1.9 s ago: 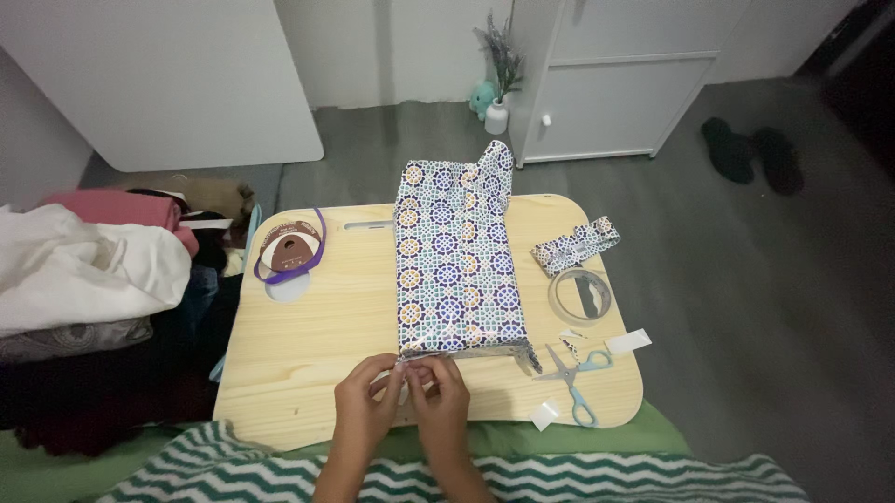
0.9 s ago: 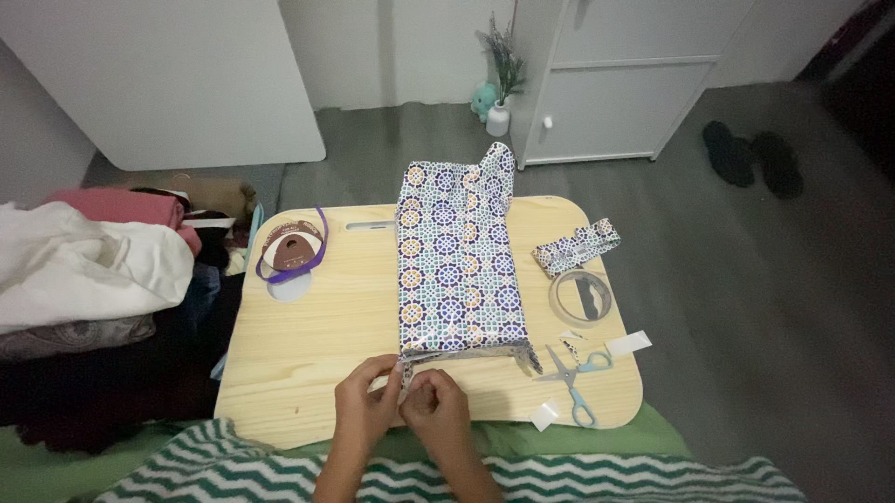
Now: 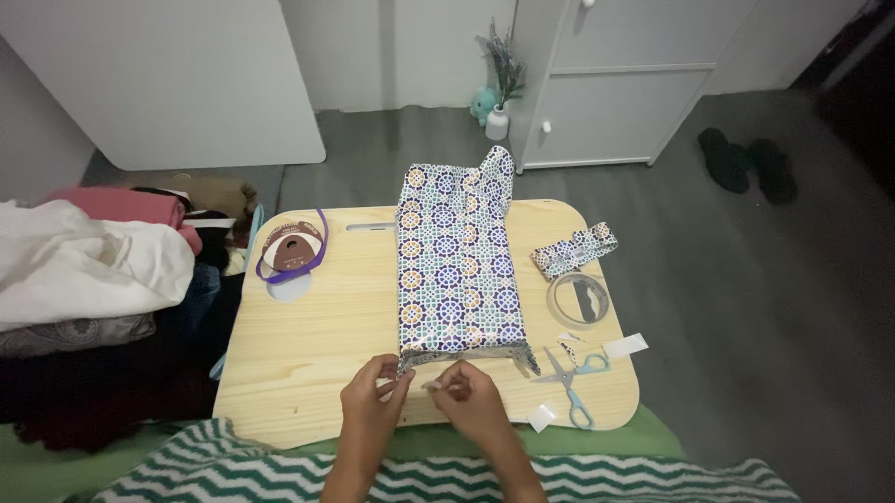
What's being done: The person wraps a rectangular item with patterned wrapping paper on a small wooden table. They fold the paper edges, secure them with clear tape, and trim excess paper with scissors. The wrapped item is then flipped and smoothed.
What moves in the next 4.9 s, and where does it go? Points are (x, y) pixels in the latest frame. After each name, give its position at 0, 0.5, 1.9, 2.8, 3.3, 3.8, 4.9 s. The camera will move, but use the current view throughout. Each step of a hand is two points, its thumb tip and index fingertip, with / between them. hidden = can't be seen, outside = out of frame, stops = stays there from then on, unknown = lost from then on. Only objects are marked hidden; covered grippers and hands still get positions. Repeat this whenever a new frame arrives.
left hand: (411, 372)/(400, 359) (408, 375)/(389, 356) (531, 372)/(512, 349) (520, 368)/(515, 353) (519, 361)/(519, 353) (519, 362)/(514, 352) (519, 361)/(517, 359)
right hand: (431, 387)/(443, 387) (431, 379)/(437, 373) (522, 346)/(518, 342) stops

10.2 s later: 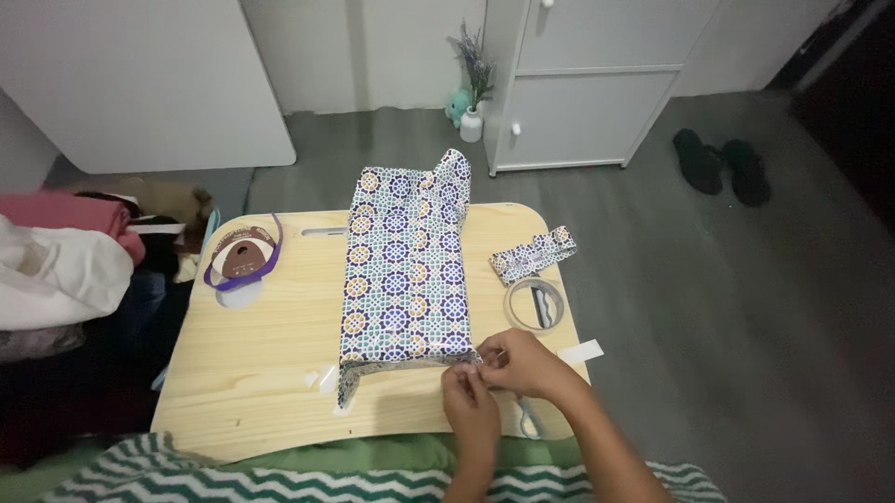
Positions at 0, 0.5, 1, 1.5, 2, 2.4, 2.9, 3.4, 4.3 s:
left hand: (472, 370)/(471, 368) (470, 371)/(469, 367) (472, 372)/(472, 369) (469, 374)/(468, 368) (471, 370)/(472, 370) (470, 369)/(473, 368) (472, 375)/(466, 367) (471, 379)/(469, 372) (483, 396)/(468, 387)

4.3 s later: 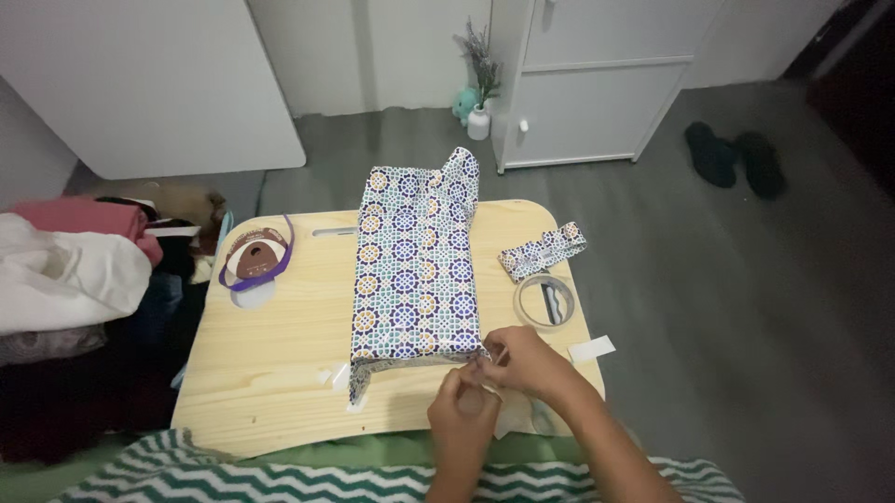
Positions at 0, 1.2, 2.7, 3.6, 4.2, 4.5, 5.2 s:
box wrapped in patterned paper: (417, 263) (420, 262) (424, 304) (413, 287) (414, 293) (407, 286) (405, 283)
left hand: (489, 393)/(475, 384) (316, 334)/(314, 319) (354, 368)/(323, 321) (358, 281)/(329, 250) (364, 283)/(331, 260) (461, 307)/(438, 275) (493, 270)/(474, 255)
right hand: (478, 365)/(491, 363) (462, 381)/(486, 368) (473, 351)/(490, 298) (481, 283)/(494, 220) (479, 289)/(493, 227) (483, 295)/(495, 230) (483, 280)/(509, 215)

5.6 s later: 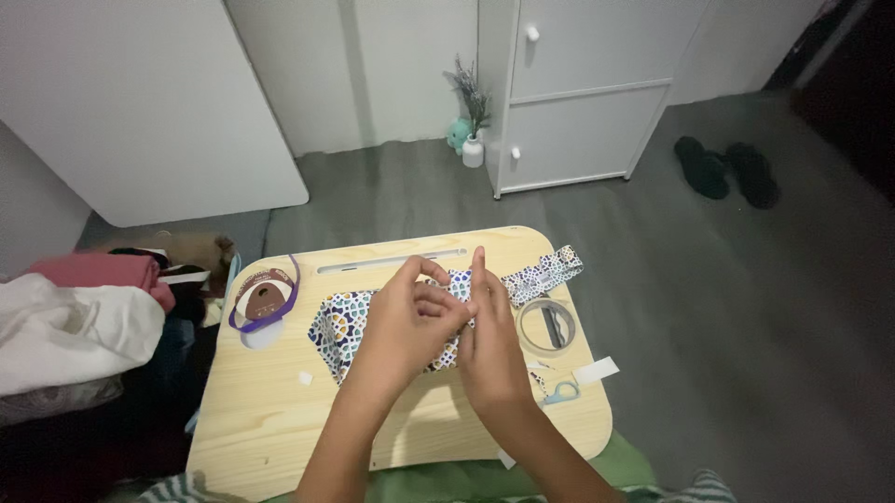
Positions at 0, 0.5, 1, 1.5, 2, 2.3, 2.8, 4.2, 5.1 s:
box wrapped in patterned paper: (399, 321) (407, 326) (408, 322) (406, 322) (403, 318) (404, 316) (398, 316) (397, 306) (391, 305)
left hand: (473, 307)/(449, 287) (462, 304)/(459, 287) (442, 307)/(400, 212) (444, 319)/(407, 222) (431, 303)/(419, 268) (412, 292)/(421, 265) (407, 292)/(407, 251) (324, 326)/(309, 280) (339, 353)/(304, 292)
right hand: (471, 326)/(482, 247) (450, 328)/(468, 255) (443, 373)/(453, 274) (446, 374)/(445, 273) (433, 365)/(431, 293) (436, 366)/(423, 302) (423, 368)/(445, 288) (342, 359)/(354, 325) (350, 369)/(335, 324)

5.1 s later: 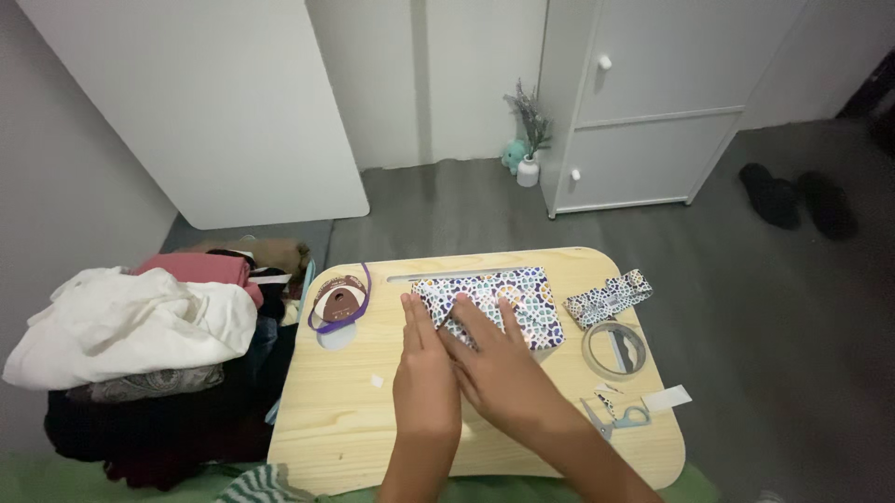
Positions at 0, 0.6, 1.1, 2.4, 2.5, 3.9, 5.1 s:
box wrapped in patterned paper: (489, 313) (500, 311) (498, 315) (495, 322) (497, 320) (489, 337) (488, 347)
left hand: (437, 355)/(409, 296) (437, 366)/(429, 293) (469, 352)/(439, 298) (461, 337)/(449, 302) (471, 347)/(454, 303) (456, 398)/(425, 314) (447, 321)/(419, 294)
right hand: (452, 370)/(438, 327) (486, 334)/(468, 308) (481, 357)/(456, 318) (504, 362)/(522, 296) (518, 360)/(557, 278) (554, 359)/(551, 324) (531, 356)/(542, 319)

